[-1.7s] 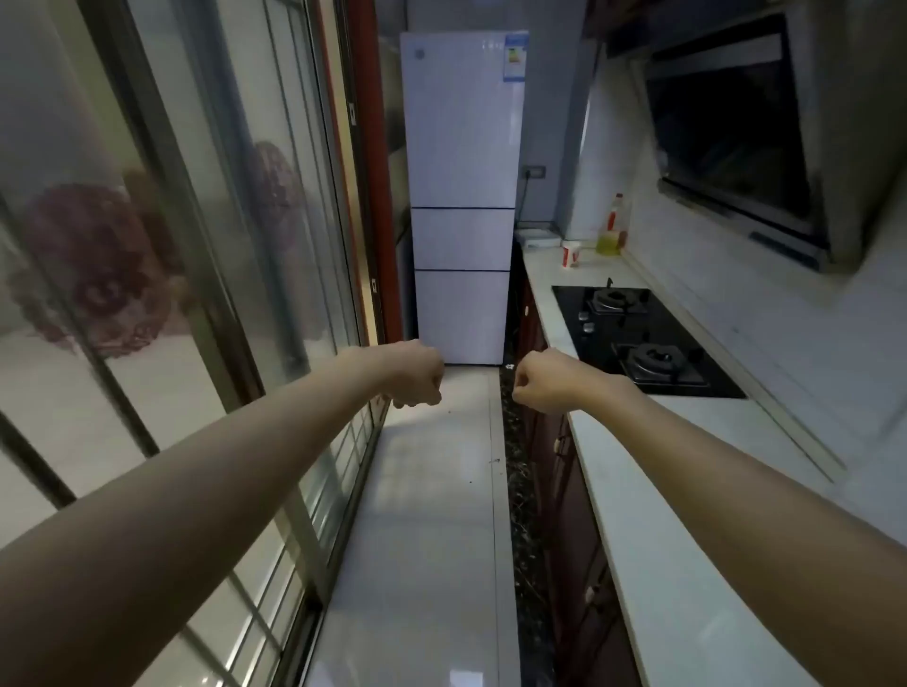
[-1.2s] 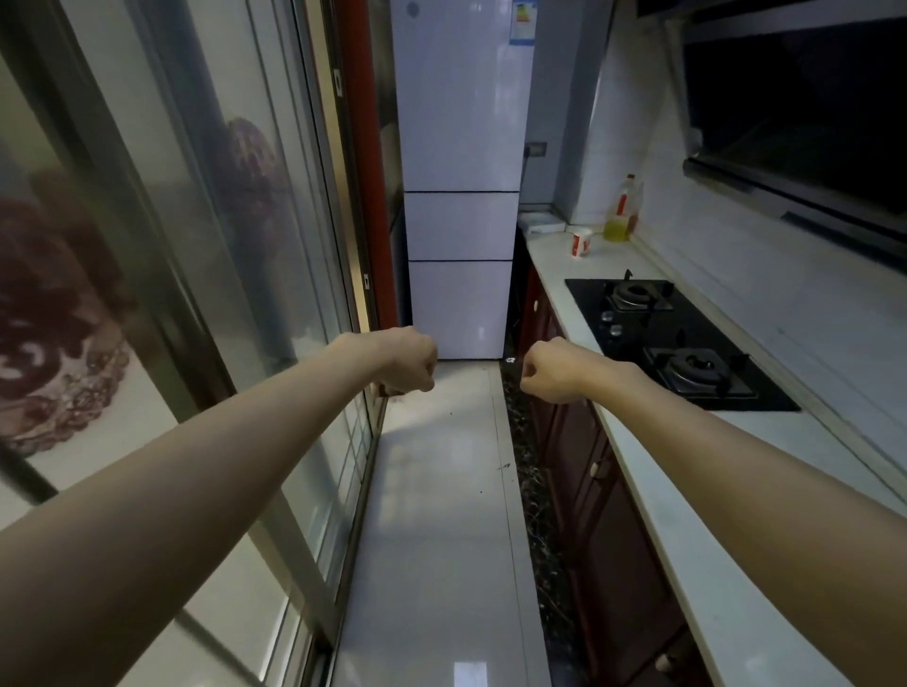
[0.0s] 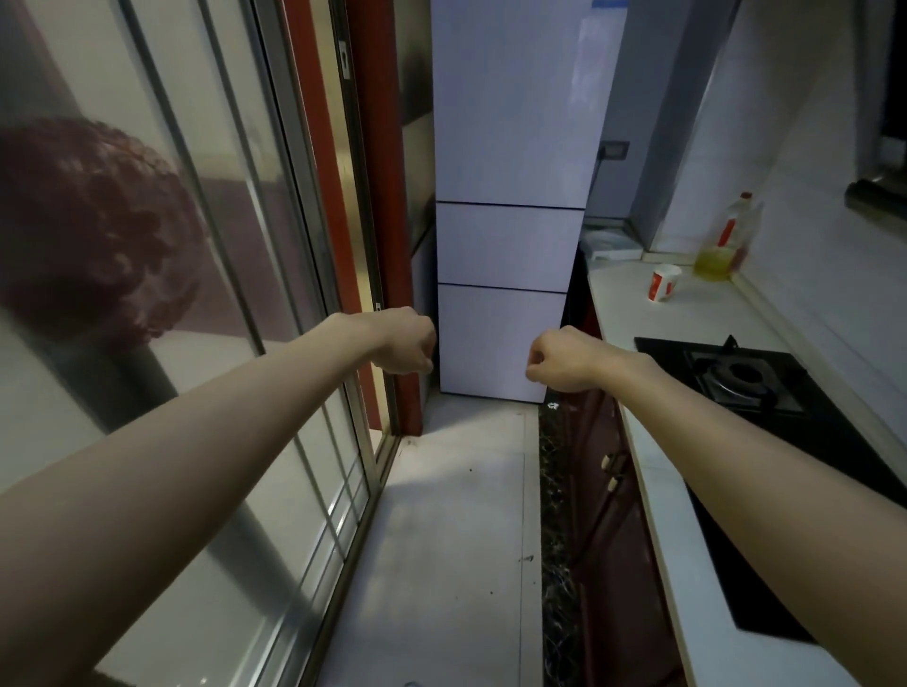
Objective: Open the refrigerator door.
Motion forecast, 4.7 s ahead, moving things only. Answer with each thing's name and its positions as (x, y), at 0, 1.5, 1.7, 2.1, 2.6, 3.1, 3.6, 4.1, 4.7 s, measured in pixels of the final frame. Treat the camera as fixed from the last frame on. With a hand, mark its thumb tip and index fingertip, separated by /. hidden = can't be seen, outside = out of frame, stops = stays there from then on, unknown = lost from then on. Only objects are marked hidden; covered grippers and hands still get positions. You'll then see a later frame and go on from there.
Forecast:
white upper refrigerator door: (519, 85) (519, 85) (519, 85) (519, 85) (519, 85) (495, 88) (488, 94) (491, 100) (509, 102)
left hand: (435, 363)/(419, 366) (456, 202)/(444, 207) (454, 195)/(444, 201) (446, 188)/(439, 194) (435, 186)/(429, 193) (448, 164)/(435, 162) (445, 161)/(440, 158) (433, 169)/(436, 165) (450, 188)/(454, 189)
right hand: (533, 370)/(544, 373) (503, 208)/(514, 216) (498, 202)/(508, 209) (484, 177)/(491, 183) (444, 150)/(443, 151) (440, 135)/(435, 124) (434, 138)/(429, 131) (432, 142)/(434, 139) (451, 151)/(460, 149)

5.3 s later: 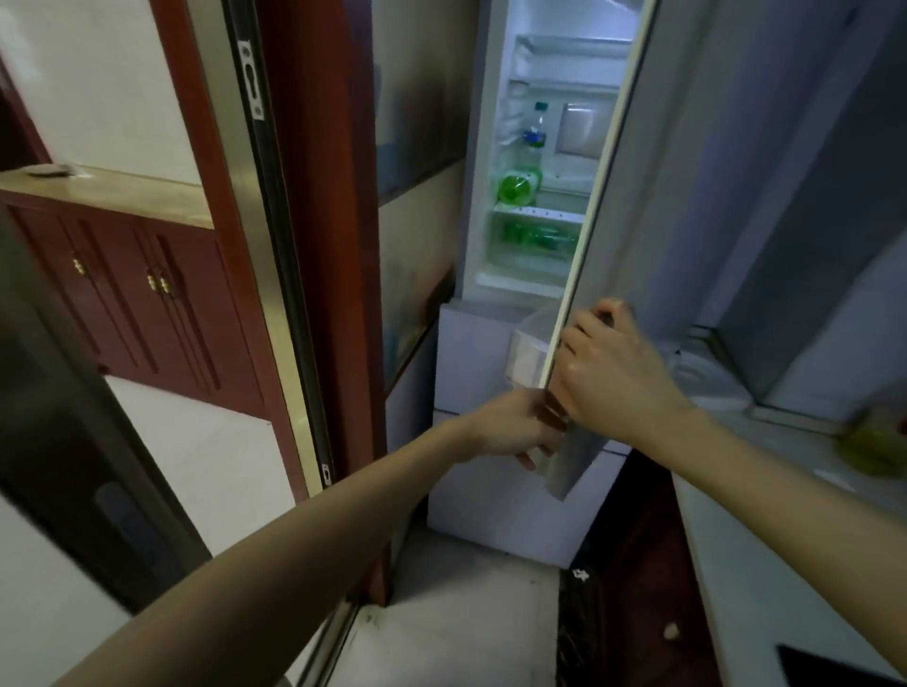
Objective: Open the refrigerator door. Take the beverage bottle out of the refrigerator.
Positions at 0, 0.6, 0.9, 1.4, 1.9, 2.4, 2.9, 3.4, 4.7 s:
white upper refrigerator door: (694, 198) (866, 235) (887, 236) outside (804, 255) stops
large green beverage bottle: (519, 186) (519, 186) (519, 186) (519, 186) (519, 186) (519, 186) (519, 186) (525, 174) (550, 169)
green bottle cap: hidden hidden hidden hidden (513, 189) (513, 189) (513, 189) hidden (569, 117)
left hand: (555, 444)/(561, 424) (592, 419)/(592, 402) (629, 417)/(644, 405) (627, 376)/(635, 375) (539, 291)/(538, 296) (523, 242)/(517, 247) (520, 221)/(515, 226) (511, 194)/(509, 192) (568, 167)/(550, 141)
right hand: (570, 371)/(590, 373) (638, 411)/(640, 403) (651, 405)/(657, 399) (691, 359)/(714, 374) (605, 293)/(614, 301) (575, 255)/(590, 255) (557, 214)/(561, 219) (525, 194)/(517, 174) (593, 191)/(590, 185)

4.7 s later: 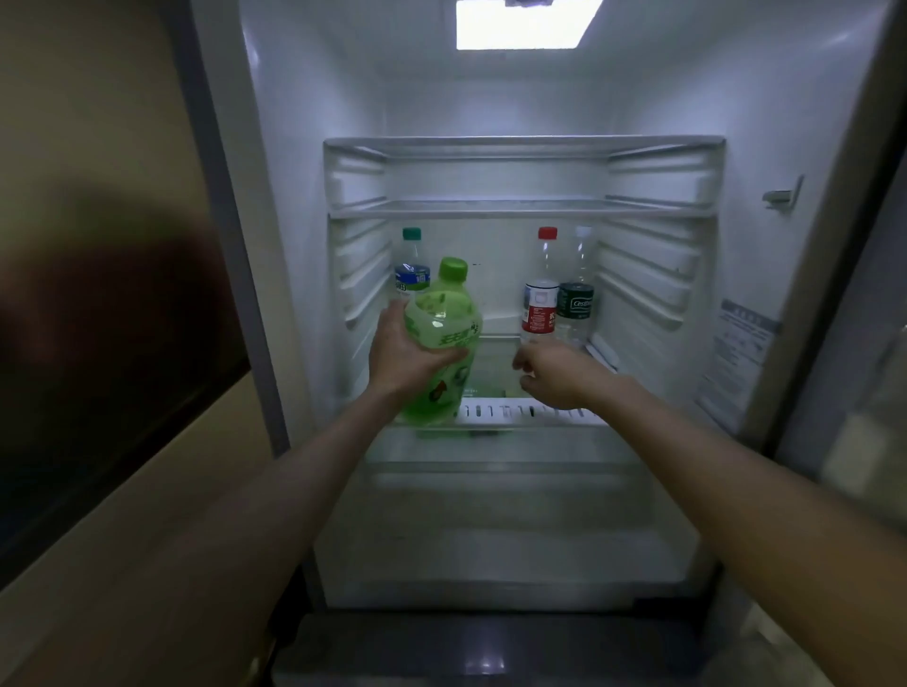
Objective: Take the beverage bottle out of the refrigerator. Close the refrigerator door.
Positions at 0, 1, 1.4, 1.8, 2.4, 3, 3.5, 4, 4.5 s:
white upper refrigerator door: (864, 467) (864, 467) (864, 467) (864, 467) (864, 467) outside outside (744, 455) (639, 352)
large green beverage bottle: (441, 347) (492, 527) outside outside hidden hidden hidden hidden hidden
green bottle cap: (453, 269) (504, 425) (561, 573) outside hidden hidden hidden hidden hidden
left hand: (471, 353)/(428, 309) (531, 556)/(474, 486) outside/(491, 635) unknown
right hand: (523, 375)/(514, 358) (582, 553)/(589, 554) outside/(656, 674) outside unknown

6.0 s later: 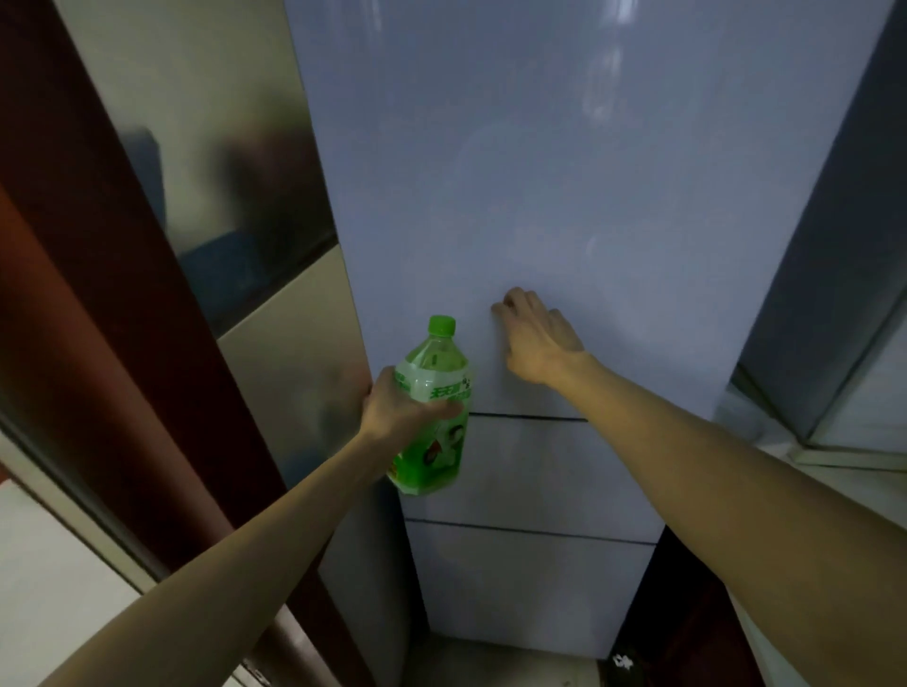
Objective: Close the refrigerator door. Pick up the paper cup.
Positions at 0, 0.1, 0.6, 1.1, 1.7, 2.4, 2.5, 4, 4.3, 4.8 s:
white upper refrigerator door: (567, 198) (572, 203) (586, 261) (586, 261) (586, 261) (586, 261) (586, 261) hidden hidden hidden
large green beverage bottle: (431, 411) (434, 406) (487, 422) (676, 537) (842, 611) (840, 553) (833, 545) outside outside hidden
green bottle cap: (442, 326) (446, 322) (515, 344) (747, 459) outside outside (899, 497) outside outside hidden
left hand: (464, 405)/(431, 384) (468, 401)/(435, 380) (520, 429)/(501, 401) (723, 573)/(691, 501) outside/(849, 568) (898, 577)/(837, 527) (879, 565)/(830, 516) outside outside unknown
right hand: (518, 344)/(500, 308) (521, 346)/(499, 308) (562, 390)/(564, 378) (796, 585)/(800, 573) outside outside outside outside outside unknown

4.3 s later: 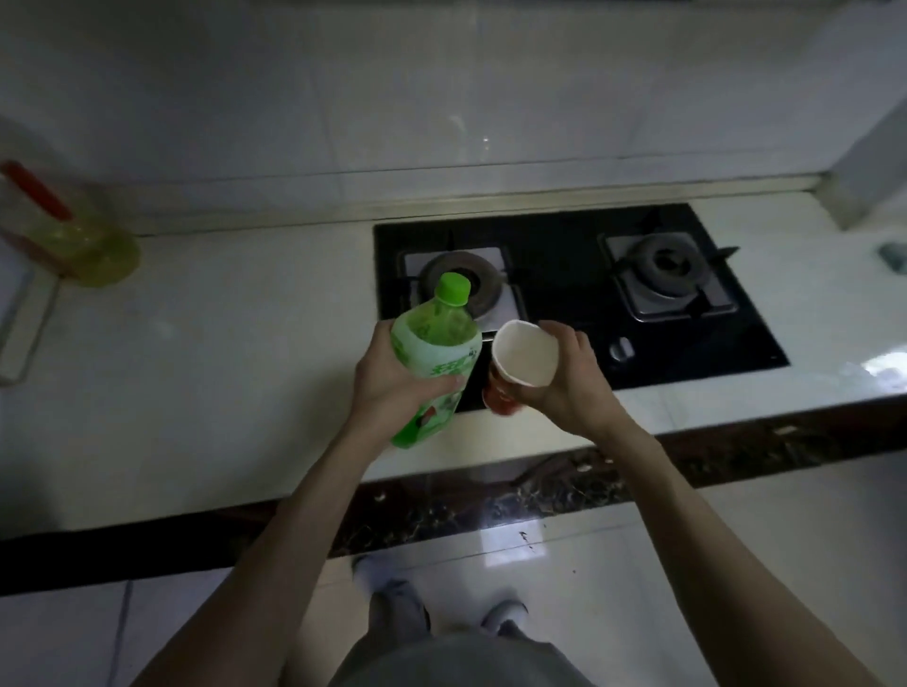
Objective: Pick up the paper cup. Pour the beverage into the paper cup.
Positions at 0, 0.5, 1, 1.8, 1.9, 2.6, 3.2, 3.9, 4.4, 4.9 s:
large green beverage bottle: (434, 364) (765, 411) outside outside outside outside outside outside outside outside
green bottle cap: (453, 289) (825, 328) outside outside outside outside outside outside outside outside
red and white paper cup: (520, 365) (879, 483) outside outside outside outside outside outside stops
left hand: (464, 381)/(418, 327) (816, 445)/(753, 364) outside outside outside outside outside outside outside outside
right hand: (502, 390)/(541, 324) (875, 491)/outside outside outside outside outside outside outside outside outside

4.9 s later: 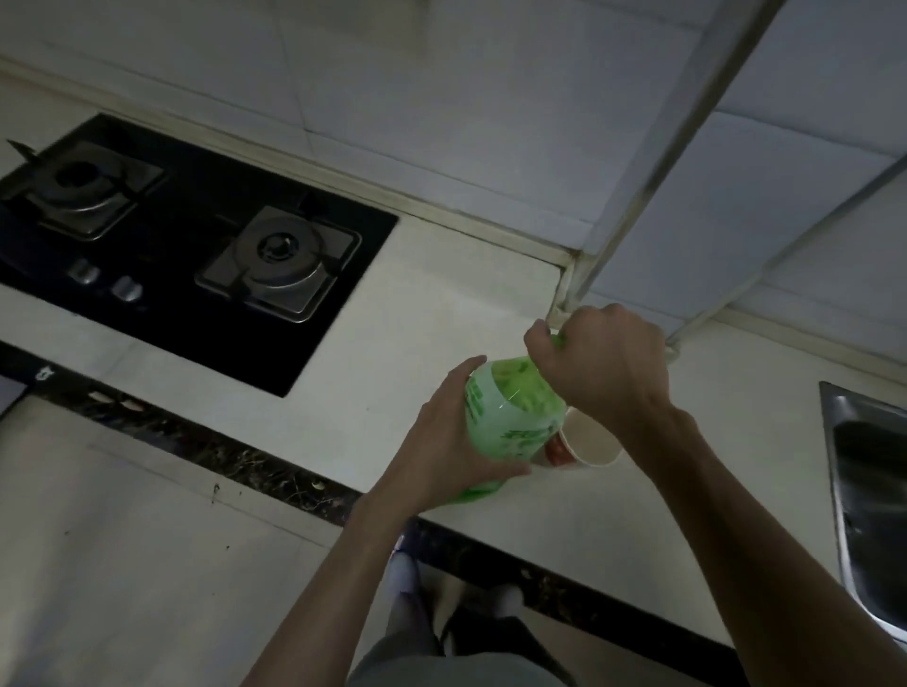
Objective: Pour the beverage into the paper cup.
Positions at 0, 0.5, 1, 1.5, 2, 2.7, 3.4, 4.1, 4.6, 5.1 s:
large green beverage bottle: (505, 421) (494, 444) (542, 500) (566, 488) (567, 480) (564, 474) (573, 475) (540, 457) (526, 449) (519, 455)
green bottle cap: (557, 341) (569, 350) (677, 402) (708, 433) (685, 439) (676, 420) (682, 426) (696, 440) (688, 467) (681, 476)
left hand: (535, 471)/(485, 356) (505, 489)/(489, 380) (538, 544)/(572, 423) (569, 541)/(590, 420) (578, 531)/(594, 415) (572, 525)/(590, 418) (575, 524)/(598, 422) (549, 503)/(566, 416) (536, 489)/(550, 413) (533, 493)/(540, 417)
right hand: (542, 316)/(585, 361) (545, 319)/(600, 369) (637, 362)/(670, 414) (690, 435)/(658, 407) (678, 414)/(664, 432) (657, 445)/(638, 393) (669, 426)/(662, 407) (683, 442)/(684, 416) (677, 474)/(681, 451) (670, 478)/(674, 457)

